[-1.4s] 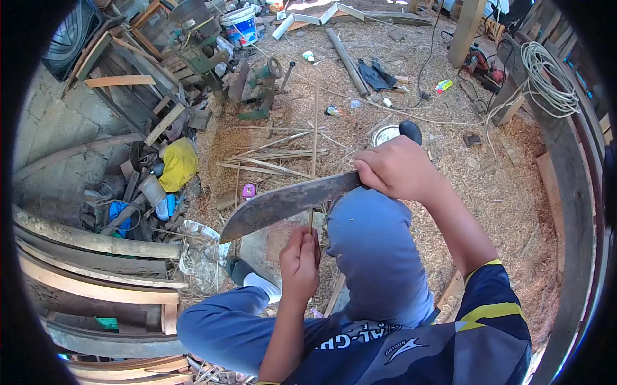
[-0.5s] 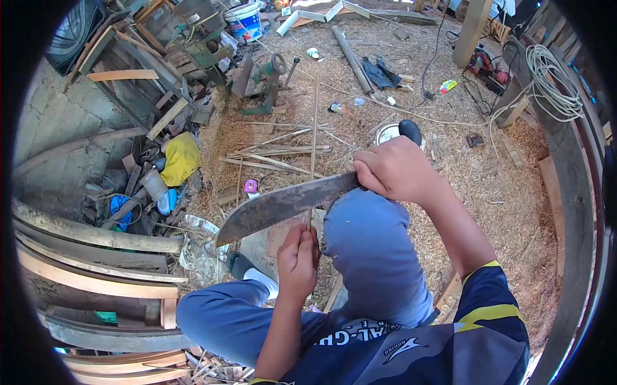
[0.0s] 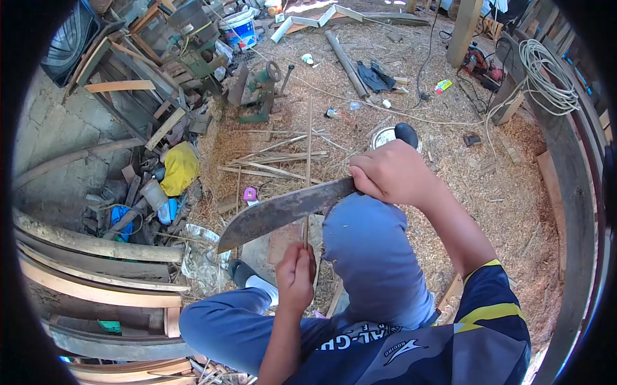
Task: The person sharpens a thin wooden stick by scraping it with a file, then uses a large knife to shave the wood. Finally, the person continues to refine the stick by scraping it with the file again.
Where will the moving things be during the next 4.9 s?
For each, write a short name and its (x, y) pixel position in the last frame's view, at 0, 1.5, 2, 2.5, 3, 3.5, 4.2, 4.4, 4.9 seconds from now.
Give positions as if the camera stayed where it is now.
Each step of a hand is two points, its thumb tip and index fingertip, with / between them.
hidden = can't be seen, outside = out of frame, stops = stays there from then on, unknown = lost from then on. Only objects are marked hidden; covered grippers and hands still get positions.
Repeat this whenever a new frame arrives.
large knife with black handle: (309, 200) (326, 182) (307, 197) (297, 206) (321, 187) (348, 175) (312, 197) (317, 195) (344, 174)
thin wooden stick: (308, 185) (312, 265) (302, 220) (293, 186) (303, 230) (306, 253) (310, 182) (313, 181) (304, 261)
left hand: (304, 250)/(313, 256) (305, 288)/(308, 295) (299, 256)/(307, 259) (293, 239)/(300, 240) (298, 270)/(302, 272) (303, 277)/(306, 277) (305, 241)/(307, 238) (305, 246)/(307, 245) (300, 276)/(302, 278)
right hand: (353, 175)/(365, 174) (386, 161)/(398, 168) (352, 177)/(367, 177) (339, 180)/(354, 180) (380, 165)/(392, 170) (403, 161)/(412, 170) (358, 175)/(372, 177) (365, 171)/(378, 173) (403, 159)/(412, 167)

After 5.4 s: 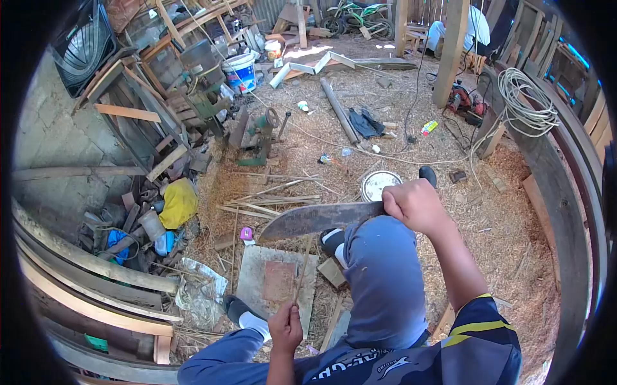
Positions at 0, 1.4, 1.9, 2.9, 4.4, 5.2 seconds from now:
large knife with black handle: (337, 215) (333, 137) (325, 137) (320, 224) (324, 218) (319, 224)
thin wooden stick: (296, 291) (314, 273) (318, 259) (311, 274) (310, 287) (316, 259)
left hand: (295, 307)/(296, 306) (314, 284)/(315, 283) (325, 237)/(328, 240) (321, 242)/(320, 247) (319, 267)/(321, 264) (321, 248)/(321, 246)
right hand: (384, 196)/(394, 203) (339, 183)/(344, 184) (342, 183)/(350, 185) (367, 208)/(370, 204) (376, 209)/(376, 206) (370, 211)/(372, 207)

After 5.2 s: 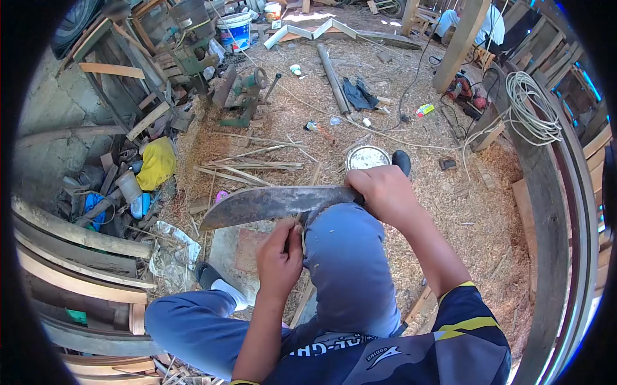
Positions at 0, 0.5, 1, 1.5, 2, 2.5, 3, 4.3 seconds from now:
large knife with black handle: (297, 199) (295, 199) (302, 200) (293, 203) (308, 194) (316, 190) (293, 203) (298, 202)
thin wooden stick: (290, 239) (282, 251) (284, 249) (286, 237) (280, 257) (277, 262) (290, 226) (295, 230)
left hand: (297, 227)/(297, 225) (293, 237)/(293, 234) (294, 239)/(295, 237) (293, 228)/(292, 226) (293, 241)/(293, 239) (288, 244)/(289, 242) (293, 219)/(297, 222) (298, 228)/(298, 228)
right hand: (356, 190)/(359, 186) (355, 190)/(358, 187) (360, 192)/(364, 189) (351, 194)/(355, 190) (367, 191)/(369, 187) (371, 192)/(372, 188) (354, 193)/(357, 189) (359, 192)/(362, 188)

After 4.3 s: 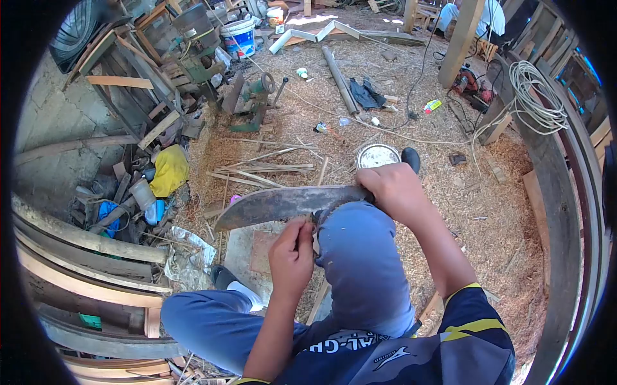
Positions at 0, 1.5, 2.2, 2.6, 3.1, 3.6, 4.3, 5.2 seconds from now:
large knife with black handle: (308, 200) (313, 199) (338, 179) (367, 125) (222, 137) (191, 139) (189, 115) (170, 145)
thin wooden stick: (307, 227) (298, 233) (289, 263) (266, 250) (271, 268) (244, 262) (221, 263) (192, 261)
left hand: (309, 225)/(310, 225) (306, 226)/(304, 225) (294, 248)/(297, 249) (267, 243)/(279, 248) (270, 257)/(285, 262) (238, 246)/(259, 252) (212, 246)/(215, 244) (187, 248)/(188, 246)
right hand: (367, 188)/(370, 184) (368, 188)/(370, 184) (402, 185)/(401, 183) (399, 165)/(413, 158) (242, 190)/(259, 177) (221, 177)/(232, 171) (216, 154)/(225, 153) (192, 200)/(200, 190)

